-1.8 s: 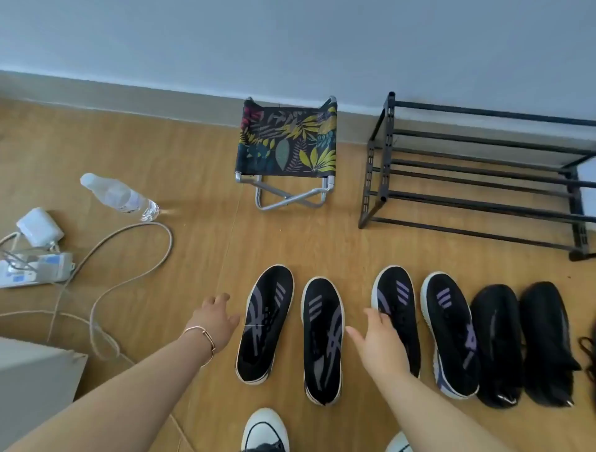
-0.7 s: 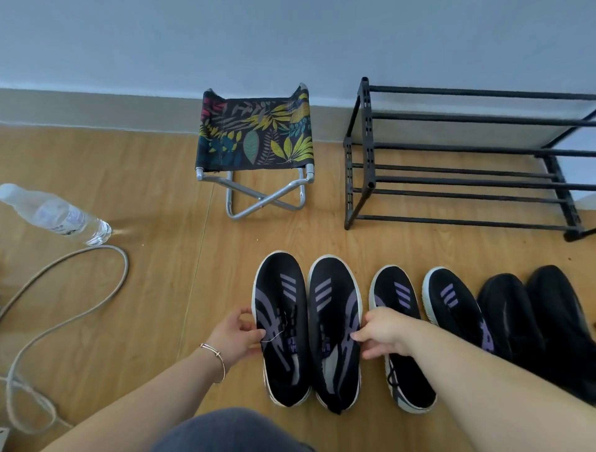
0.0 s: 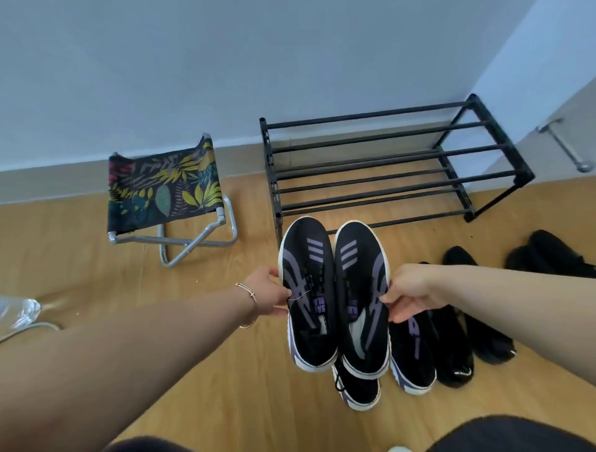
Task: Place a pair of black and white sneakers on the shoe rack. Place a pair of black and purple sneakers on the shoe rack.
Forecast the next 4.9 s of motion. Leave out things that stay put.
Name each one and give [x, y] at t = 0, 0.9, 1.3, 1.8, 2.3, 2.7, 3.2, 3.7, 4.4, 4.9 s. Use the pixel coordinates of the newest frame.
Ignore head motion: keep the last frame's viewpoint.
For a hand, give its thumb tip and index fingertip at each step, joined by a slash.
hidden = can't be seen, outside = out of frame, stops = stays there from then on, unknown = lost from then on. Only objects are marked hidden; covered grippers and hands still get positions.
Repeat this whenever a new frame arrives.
black sneaker with white sole and pale purple stripes: [308, 293] [316, 261] [315, 260] [316, 260] [315, 218] [306, 210] [302, 201] stops
black sneaker with white sole and pale purple stripes: [362, 298] [362, 255] [362, 255] [363, 254] [360, 210] [351, 201] [346, 194] stops
black and purple sneaker: [358, 387] [358, 387] [358, 387] [358, 387] [358, 387] [358, 387] [358, 387] [358, 387] [358, 387] [345, 331]
black and purple sneaker: [413, 349] [413, 349] [413, 349] [413, 349] [413, 349] [413, 349] [413, 349] [413, 349] [413, 349] [390, 325]
left hand: [289, 294]/[284, 278] [301, 258]/[294, 245] [304, 263]/[288, 259] [313, 301]/[306, 297] [315, 244]/[309, 244] [308, 244]/[296, 241] [306, 239]/[292, 232] [316, 242]/[303, 223] [336, 316]/[312, 294] [346, 327]/[313, 313]
right hand: [387, 301]/[381, 303] [377, 251]/[371, 256] [376, 256]/[376, 254] [373, 285]/[378, 281] [374, 231]/[376, 230] [370, 227]/[369, 222] [361, 227]/[363, 217] [364, 230]/[366, 215] [392, 313]/[399, 284] [391, 313]/[398, 299]

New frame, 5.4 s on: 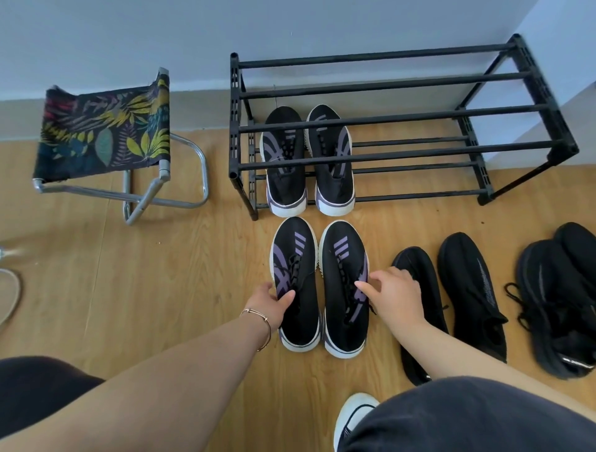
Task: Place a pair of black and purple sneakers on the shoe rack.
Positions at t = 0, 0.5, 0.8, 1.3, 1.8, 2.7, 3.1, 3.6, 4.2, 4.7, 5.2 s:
black and purple sneaker: [296, 283] [297, 284] [305, 284] [309, 255] [289, 211] [281, 123] [279, 119] [273, 103] [270, 94] [265, 101] [265, 101]
black and purple sneaker: [344, 288] [344, 288] [355, 287] [368, 258] [355, 214] [340, 130] [342, 123] [334, 102] [330, 95] stops
left hand: [292, 289]/[269, 280] [291, 295]/[283, 293] [295, 297]/[288, 293] [290, 274]/[283, 268] [269, 239]/[261, 227] [260, 118]/[261, 127] [291, 174]/[254, 127] [286, 151]/[250, 106] [281, 147]/[249, 97] [306, 158]/[281, 87] [365, 216]/[344, 176]
right hand: [359, 280]/[372, 276] [356, 290]/[357, 290] [370, 288]/[370, 287] [394, 260]/[390, 256] [382, 226]/[379, 222] [365, 105]/[359, 125] [345, 179]/[357, 124] [337, 156]/[351, 96] [335, 147]/[358, 85] [375, 164]/[394, 72] [441, 229]/[459, 169]

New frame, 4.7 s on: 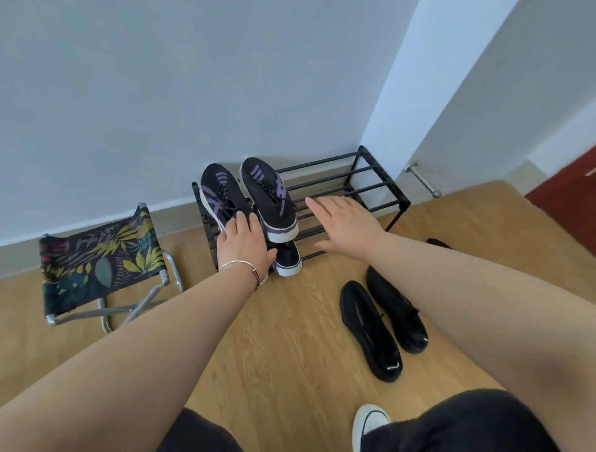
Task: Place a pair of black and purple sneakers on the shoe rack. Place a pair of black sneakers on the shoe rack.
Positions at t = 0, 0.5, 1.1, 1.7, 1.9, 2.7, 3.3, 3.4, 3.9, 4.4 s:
all-black knit sneaker: [370, 330] [370, 330] [370, 330] [369, 324] [369, 318] [329, 263] [329, 262] [329, 264] [327, 247] [328, 240]
all-black knit sneaker: [399, 312] [399, 312] [399, 312] [415, 297] [414, 295] [372, 254] [368, 254] [368, 255] [366, 240] [363, 234]
left hand: [275, 246]/[249, 209] [316, 270]/[296, 249] [362, 321]/[344, 328] [368, 325]/[362, 345] [366, 315]/[357, 334] [325, 260]/[320, 272] [334, 282]/[327, 286] [334, 281]/[326, 287] [328, 261]/[325, 265] [347, 260]/[324, 260]
right hand: [315, 241]/[311, 196] [360, 266]/[357, 230] [405, 299]/[409, 275] [406, 302]/[409, 305] [403, 302]/[408, 313] [368, 256]/[372, 264] [379, 275]/[376, 278] [378, 279]/[375, 278] [375, 253]/[374, 255] [373, 267]/[373, 249]

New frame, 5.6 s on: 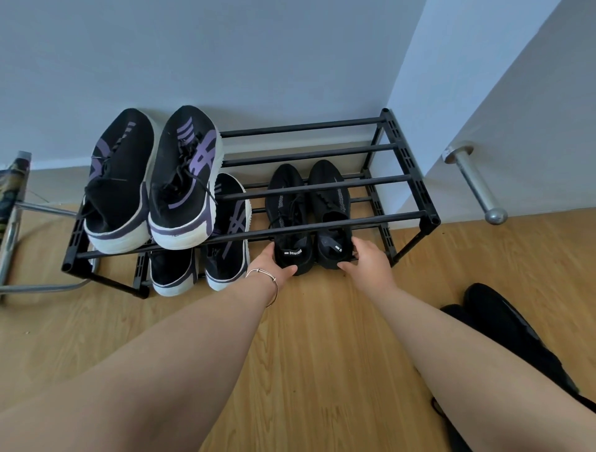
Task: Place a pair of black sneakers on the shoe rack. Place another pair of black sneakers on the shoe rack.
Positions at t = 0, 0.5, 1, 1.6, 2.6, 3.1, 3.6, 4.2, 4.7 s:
all-black knit sneaker: [456, 317] [456, 317] [456, 317] [456, 317] [456, 317] [455, 379] [452, 387] [443, 364] [443, 351]
all-black knit sneaker: [520, 336] [520, 336] [520, 336] [520, 336] [520, 336] [532, 362] [513, 370] [513, 410] [528, 400]
left hand: [294, 266]/[275, 241] [290, 277]/[273, 248] [223, 278]/[209, 240] [242, 278]/[219, 236] [449, 346]/[417, 319] [450, 372]/[431, 386] [457, 399]/[437, 386] [446, 395]/[430, 359] [439, 384]/[420, 342]
right hand: [339, 263]/[349, 239] [332, 273]/[343, 241] [276, 295]/[316, 234] [318, 282]/[360, 217] [547, 355]/[565, 327] [541, 350]/[542, 349] [518, 370]/[519, 373] [523, 411]/[526, 406] [539, 401]/[531, 392]

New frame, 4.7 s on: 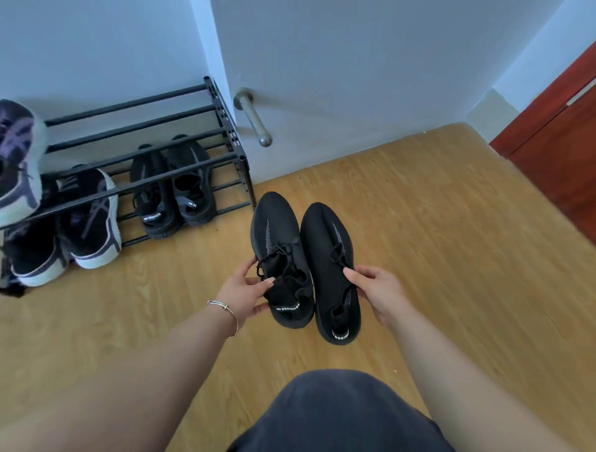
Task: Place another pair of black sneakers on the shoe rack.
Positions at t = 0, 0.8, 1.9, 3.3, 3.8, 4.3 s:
all-black knit sneaker: [282, 260] [141, 201] [104, 166] [97, 149] [96, 131] [98, 130]
all-black knit sneaker: [331, 272] [209, 198] [161, 154] [147, 134] [143, 115] [147, 116]
left hand: [271, 281]/[262, 257] [117, 229]/[109, 200] [112, 181]/[85, 190] [118, 191]/[75, 162] [117, 174]/[79, 147] [117, 173]/[72, 143]
right hand: [341, 271]/[345, 270] [222, 194]/[230, 196] [157, 165]/[187, 160] [154, 187]/[178, 135] [146, 169]/[169, 127] [153, 168]/[175, 120]

